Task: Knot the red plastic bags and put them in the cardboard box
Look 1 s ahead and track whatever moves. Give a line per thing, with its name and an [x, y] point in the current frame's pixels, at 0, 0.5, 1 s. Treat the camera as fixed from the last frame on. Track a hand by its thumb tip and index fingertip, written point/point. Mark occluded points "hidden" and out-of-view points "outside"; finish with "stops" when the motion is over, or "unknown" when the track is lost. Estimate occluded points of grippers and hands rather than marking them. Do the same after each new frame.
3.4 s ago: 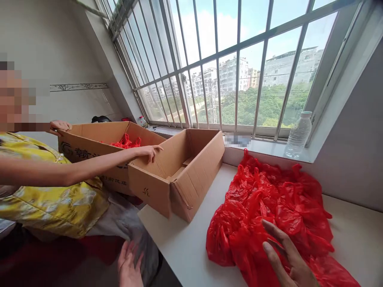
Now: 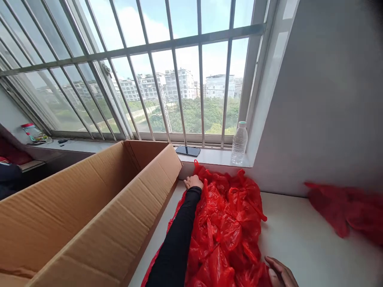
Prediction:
small knotted red plastic bag: [203, 179] [180, 142] [33, 209]
left hand: [205, 177]/[200, 174] [175, 134]/[169, 133] [37, 186]/[31, 189]

